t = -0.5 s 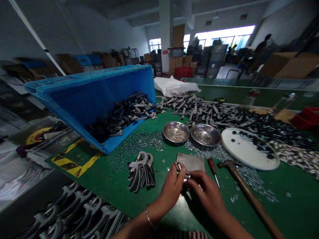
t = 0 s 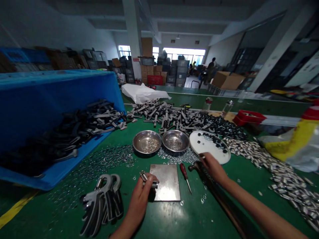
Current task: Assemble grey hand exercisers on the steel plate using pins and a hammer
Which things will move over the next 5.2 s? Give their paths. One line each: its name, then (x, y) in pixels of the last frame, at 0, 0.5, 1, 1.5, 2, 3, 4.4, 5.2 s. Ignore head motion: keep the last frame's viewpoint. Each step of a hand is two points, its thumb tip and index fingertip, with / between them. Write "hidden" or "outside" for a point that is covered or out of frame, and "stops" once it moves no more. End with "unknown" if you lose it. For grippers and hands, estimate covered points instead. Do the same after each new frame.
grey exerciser handle with spring: (149, 182) (154, 187) (162, 191) (157, 188) (159, 196) (162, 194) (158, 185) (162, 181)
black-knobbed adjustment screw: (201, 157) (222, 148) (166, 198) (157, 198) (158, 204) (163, 202) hidden hidden
left hand: (153, 177)/(156, 182) (151, 170)/(156, 174) (153, 188)/(158, 192) (150, 189)/(150, 192) (151, 196)/(152, 197) (154, 192)/(158, 193) unknown
right hand: (202, 161)/(198, 158) (217, 152)/(217, 151) (169, 205)/(166, 198) (156, 202)/(158, 208) (154, 214)/(159, 217) (161, 204)/(165, 208) unknown

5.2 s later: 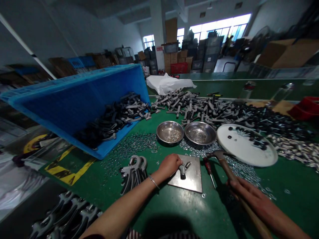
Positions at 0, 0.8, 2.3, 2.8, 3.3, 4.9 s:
grey exerciser handle with spring: (183, 171) (184, 171) hidden (191, 189) (191, 209) (188, 178)
grey and black hooked handle: hidden hidden hidden hidden (176, 219) (178, 183)
wooden-handled claw hammer: hidden (207, 176) (234, 178) stops
left hand: (182, 162)/(180, 164) (186, 182)/(182, 153) (185, 119)/(183, 118) (163, 108)/(161, 109) (172, 211)/(178, 210) (190, 172)/(183, 162)

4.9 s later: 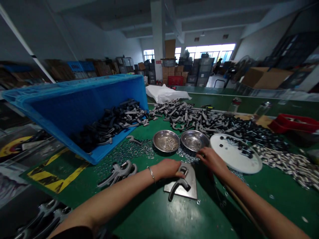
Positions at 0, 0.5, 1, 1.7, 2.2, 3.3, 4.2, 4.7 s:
wooden-handled claw hammer: (232, 193) (232, 193) (232, 193) (232, 193) (217, 175) (231, 177) (230, 185) (230, 185)
red-handled screwdriver: (213, 181) (213, 181) (213, 181) (213, 181) (213, 181) (213, 181) (184, 162) (185, 163)
right hand: (197, 156)/(196, 156) (193, 145)/(193, 142) (199, 150)/(198, 153) (191, 168)/(189, 167) (213, 174)/(212, 170) (221, 178)/(222, 179) (180, 162)/(182, 163) (181, 164)/(182, 164)

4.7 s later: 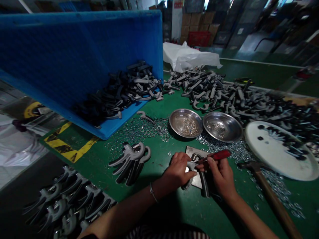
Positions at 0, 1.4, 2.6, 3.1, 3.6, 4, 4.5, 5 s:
wooden-handled claw hammer: (269, 193) (269, 193) (269, 193) (269, 193) (269, 193) (269, 193) (269, 190) (253, 187)
red-handled screwdriver: (212, 157) hidden (240, 169) stops
left hand: (196, 173)/(192, 163) (189, 126)/(188, 127) (196, 165)/(194, 165) (192, 174)/(198, 166) (189, 162)/(195, 163) (192, 173)/(197, 166) (188, 144)/(189, 142) (189, 127)/(187, 126)
right hand: (209, 159)/(209, 158) (193, 127)/(193, 127) (203, 168)/(199, 170) (209, 180)/(196, 170) (260, 192)/(249, 179) (262, 210)/(252, 195) (261, 194)/(258, 185) unknown

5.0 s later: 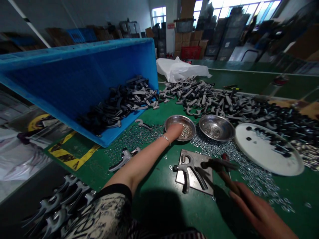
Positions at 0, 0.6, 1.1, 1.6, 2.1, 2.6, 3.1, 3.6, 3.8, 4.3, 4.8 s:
grey exerciser handle with spring: (198, 175) (198, 175) (200, 174) (200, 176) (199, 175) (200, 172) (204, 177) (206, 179) (205, 177) stops
grey and black hooked handle: (186, 179) (186, 179) (188, 180) (188, 180) (187, 179) (189, 177) (192, 178) stops
wooden-handled claw hammer: (242, 183) (221, 179) (227, 183) (224, 185) (219, 187) (224, 185) (232, 194) (227, 190) (232, 187) (231, 187) (224, 176)
left hand: (182, 132)/(181, 131) (185, 141)/(186, 140) (188, 164)/(185, 165) (184, 175)/(190, 167) (183, 173)/(189, 165) (184, 171)/(190, 164) (191, 169)/(196, 164) (189, 170)/(195, 163) (191, 168)/(195, 163) (191, 172)/(197, 165) (188, 167)/(187, 162)

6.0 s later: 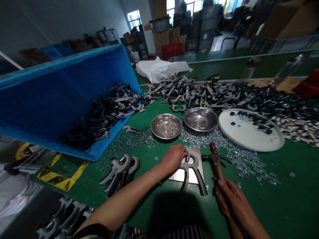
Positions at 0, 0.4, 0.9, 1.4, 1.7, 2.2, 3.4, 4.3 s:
grey exerciser handle with spring: (199, 177) (200, 178) (200, 178) (199, 177) (195, 177) stops
wooden-handled claw hammer: (221, 179) (227, 178) (227, 180) (233, 170) (237, 165) (237, 165) (237, 165) (250, 168)
red-handled screwdriver: (215, 152) (215, 152) (215, 152) (215, 152) (213, 151) (197, 144) (195, 152) (209, 159)
left hand: (187, 153)/(186, 155) (189, 153)/(187, 155) (191, 157)/(189, 157) (193, 162)/(192, 163) (190, 174)/(191, 172) (189, 173)/(190, 172) (191, 169)/(189, 169) (190, 155)/(188, 156)

